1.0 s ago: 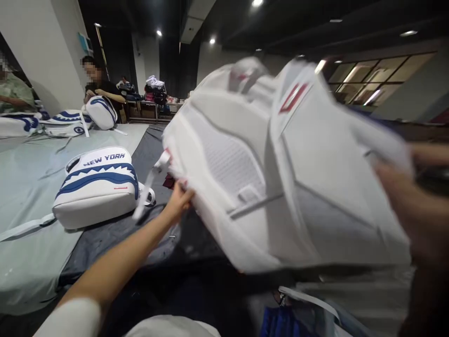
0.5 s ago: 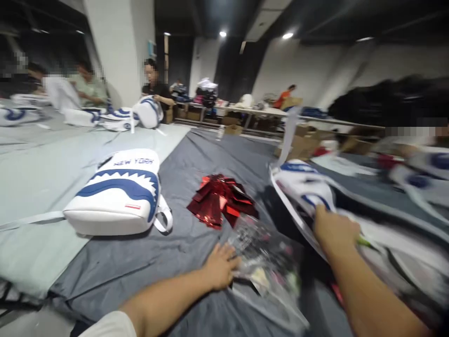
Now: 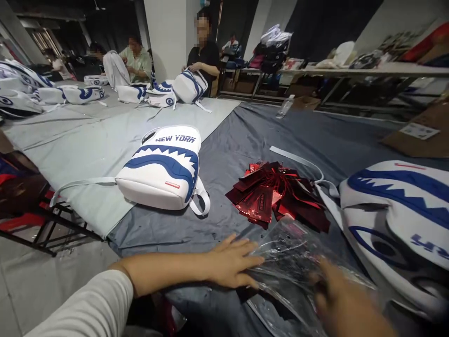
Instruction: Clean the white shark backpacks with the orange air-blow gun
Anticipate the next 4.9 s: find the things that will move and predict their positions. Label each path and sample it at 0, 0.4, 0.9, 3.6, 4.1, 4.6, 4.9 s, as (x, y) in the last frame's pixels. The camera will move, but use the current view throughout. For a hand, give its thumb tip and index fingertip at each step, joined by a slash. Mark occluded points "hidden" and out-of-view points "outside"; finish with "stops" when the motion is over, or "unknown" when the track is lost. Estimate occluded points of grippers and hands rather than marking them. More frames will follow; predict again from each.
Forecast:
white shark backpack: (161, 168) (152, 170) (91, 228) (146, 270) (130, 290) (153, 264) (137, 260)
clear plastic bag of tools: (302, 276) (307, 285) (306, 277) (299, 273) stops
green pen-shaped tool: hidden hidden hidden outside (189, 274) (214, 306) (208, 336)
left hand: (259, 286)/(263, 256) (179, 199)/(178, 175) (72, 242)/(81, 223) (192, 200)/(186, 175) unknown
right hand: (311, 282)/(307, 256) (244, 271)/(247, 257) (258, 244)/(260, 241) outside (191, 283)/(191, 264) (201, 294)/(212, 284) (197, 336)/(202, 323)

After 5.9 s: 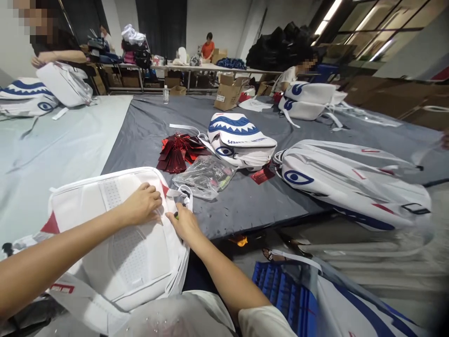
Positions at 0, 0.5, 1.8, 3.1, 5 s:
white shark backpack: (116, 239) (119, 233) (130, 247) (128, 211) (128, 211)
white shark backpack: hidden hidden hidden (124, 139) (166, 73)
green pen-shaped tool: (176, 215) hidden hidden (174, 172) (224, 96)
left hand: (161, 217)/(155, 210) (151, 215)/(152, 213) (118, 183)/(110, 177) (134, 156)/(132, 158) unknown
right hand: (168, 215)/(174, 210) (163, 214)/(158, 216) (136, 176)/(137, 177) (158, 161)/(160, 163) (205, 86)/(201, 94)

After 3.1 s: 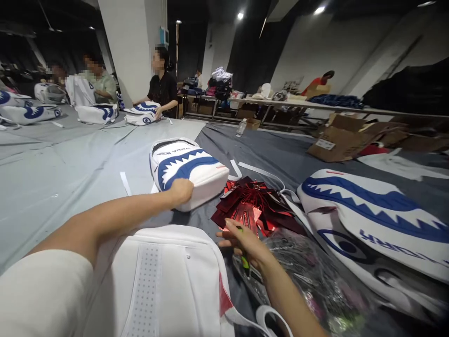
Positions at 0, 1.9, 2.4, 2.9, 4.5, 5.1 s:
white shark backpack: (158, 290) (158, 290) (158, 290) (151, 330) (137, 283) (182, 307)
white shark backpack: (188, 171) (301, 111) outside (422, 236) stops
green pen-shaped tool: (242, 248) (448, 170) hidden hidden outside outside
right hand: (222, 219)/(221, 219) (393, 142)/(351, 149) unknown

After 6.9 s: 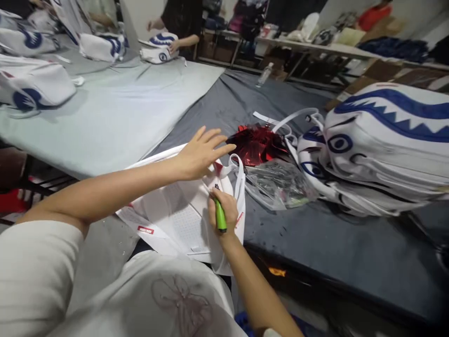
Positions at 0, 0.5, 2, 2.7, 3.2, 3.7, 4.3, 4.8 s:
white shark backpack: (184, 211) (183, 199) (188, 196) (181, 194) (180, 194) (182, 194) (184, 201) (187, 206)
green pen-shaped tool: (220, 212) (214, 207) (223, 187) (209, 185) (209, 186) (209, 186) (201, 183) (199, 179)
left hand: (209, 172)/(229, 149) (199, 182)/(226, 153) (202, 174)/(214, 146) (199, 171)/(213, 147) (197, 170)/(212, 148) (199, 171)/(213, 147) (187, 167)/(206, 141) (185, 167)/(201, 141)
right hand: (212, 201)/(211, 192) (207, 200)/(206, 189) (213, 182)/(221, 173) (204, 186)/(199, 186) (205, 185)/(199, 187) (205, 186)/(198, 181) (200, 186)/(196, 180) (195, 180)/(192, 173)

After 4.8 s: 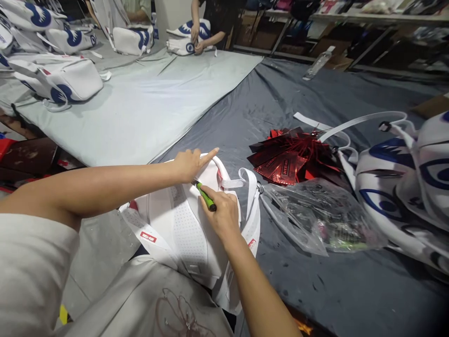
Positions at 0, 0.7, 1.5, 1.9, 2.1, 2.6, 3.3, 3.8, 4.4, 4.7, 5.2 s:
white shark backpack: (188, 225) (189, 221) (188, 224) (188, 217) (187, 217) (186, 216) (184, 214) (184, 211) (177, 205) (181, 205) (183, 205)
green pen-shaped tool: (206, 197) (215, 186) (213, 163) (209, 189) (202, 187) (204, 188) (203, 185) (202, 188) (337, 229) (279, 213) (304, 216)
left hand: (192, 178)/(215, 150) (195, 173)/(213, 150) (193, 171)/(209, 148) (194, 171)/(210, 151) (194, 172)/(210, 150) (194, 174)/(210, 150) (193, 174)/(210, 150) (193, 173)/(209, 151) (195, 163)/(204, 149) stops
right hand: (201, 197)/(198, 188) (208, 187)/(207, 175) (206, 177)/(206, 162) (205, 191)/(200, 184) (200, 189)/(196, 181) (200, 188)/(195, 180) (200, 188)/(195, 181) (201, 190)/(195, 183) (318, 233)/(318, 222) (281, 218)/(279, 217) (304, 221)/(312, 220)

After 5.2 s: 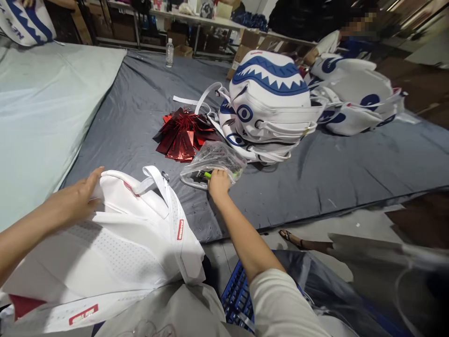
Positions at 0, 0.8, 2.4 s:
white shark backpack: (109, 245) (105, 263) (101, 269)
clear plastic bag of tools: (214, 165) (207, 171) (207, 171)
green pen-shaped tool: (208, 175) (230, 181) (81, 203)
left hand: (99, 192)/(100, 170) (109, 191)/(105, 165) (75, 223)/(60, 210)
right hand: (210, 178)/(213, 174) (208, 183)/(207, 183) (91, 206)/(87, 207)

